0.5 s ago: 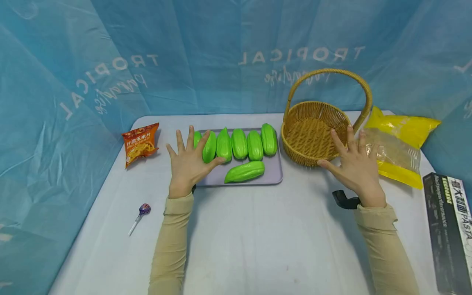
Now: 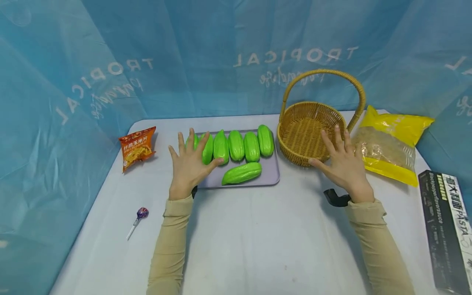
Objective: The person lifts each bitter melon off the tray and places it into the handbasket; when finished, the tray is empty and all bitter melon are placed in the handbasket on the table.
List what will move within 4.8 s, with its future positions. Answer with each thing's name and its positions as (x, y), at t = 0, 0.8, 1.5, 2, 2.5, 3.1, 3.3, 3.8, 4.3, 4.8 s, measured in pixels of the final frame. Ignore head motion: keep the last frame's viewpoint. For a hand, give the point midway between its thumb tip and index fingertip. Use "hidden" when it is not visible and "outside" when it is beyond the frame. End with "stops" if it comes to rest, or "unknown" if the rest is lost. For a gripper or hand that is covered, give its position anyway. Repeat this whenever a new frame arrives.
green bitter melon: (243, 174) (243, 174) (247, 171) (249, 171) (255, 162) (272, 145) (279, 140) (296, 131) (309, 123) (314, 119)
left hand: (210, 146) (234, 160) (245, 170) (247, 170) (252, 160) (269, 142) (277, 133) (295, 121) (308, 110) (312, 106)
right hand: (310, 145) (320, 146) stops

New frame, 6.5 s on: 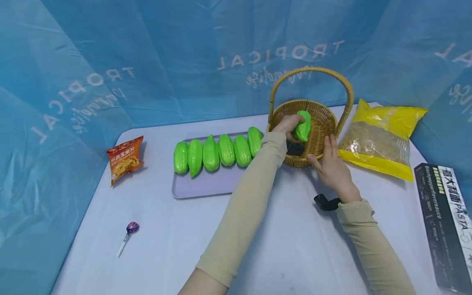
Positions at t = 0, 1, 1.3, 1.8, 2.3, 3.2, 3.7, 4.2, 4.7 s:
green bitter melon: (303, 126) (318, 132) stops
left hand: (296, 121) (302, 116) (306, 116) (298, 122) (262, 111) (233, 124) (234, 132) (240, 137) (242, 139)

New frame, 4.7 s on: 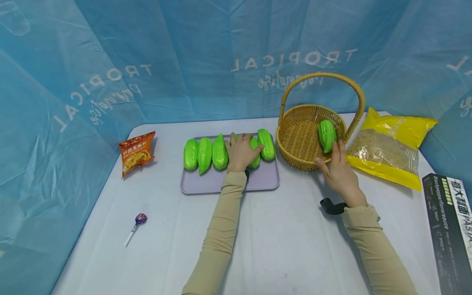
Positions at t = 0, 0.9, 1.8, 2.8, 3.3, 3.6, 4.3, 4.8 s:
green bitter melon: (254, 153) (253, 150) (255, 139) (271, 130) (293, 133) (304, 134) (312, 137) (309, 139)
left hand: (252, 139) (250, 137) (253, 129) (271, 119) (295, 120) (306, 120) (316, 122) (312, 126)

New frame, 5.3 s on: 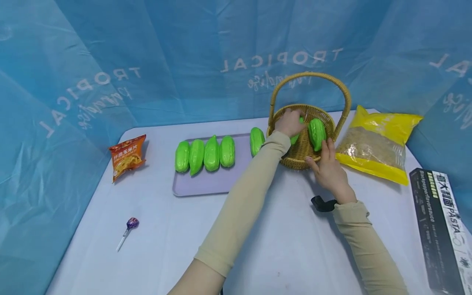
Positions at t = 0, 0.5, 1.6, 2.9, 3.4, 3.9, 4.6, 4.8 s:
left hand: (300, 120) (299, 120) (309, 109) (250, 121) (255, 133) stops

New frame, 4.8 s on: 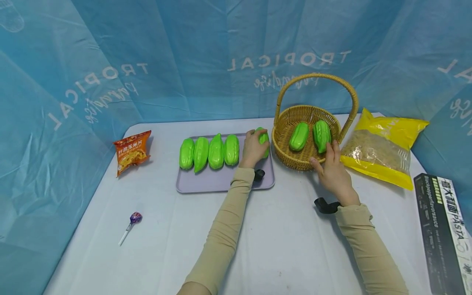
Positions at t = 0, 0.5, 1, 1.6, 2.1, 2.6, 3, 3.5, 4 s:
green bitter melon: (263, 142) (263, 139) (262, 132) (271, 125) (300, 118) (312, 120) (301, 122) (298, 125) (296, 126)
left hand: (262, 135) (259, 130) (259, 122) (269, 114) (299, 111) (312, 111) (302, 114) (297, 115) (300, 110)

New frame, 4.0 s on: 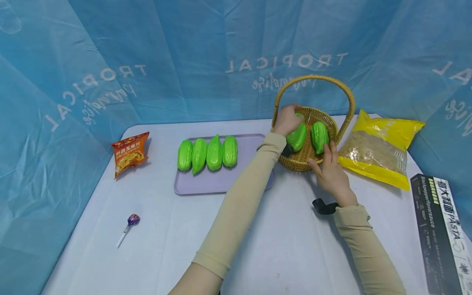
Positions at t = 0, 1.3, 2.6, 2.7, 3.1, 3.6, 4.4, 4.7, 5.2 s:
green bitter melon: (294, 127) (284, 135) stops
green bitter melon: (229, 152) (229, 152) (229, 152) (229, 152) (229, 152) (229, 152) (233, 149) (237, 147) (241, 144)
left hand: (297, 111) (304, 108) (256, 118) (251, 119) (234, 128) (229, 138) (235, 144) (236, 144) (241, 140)

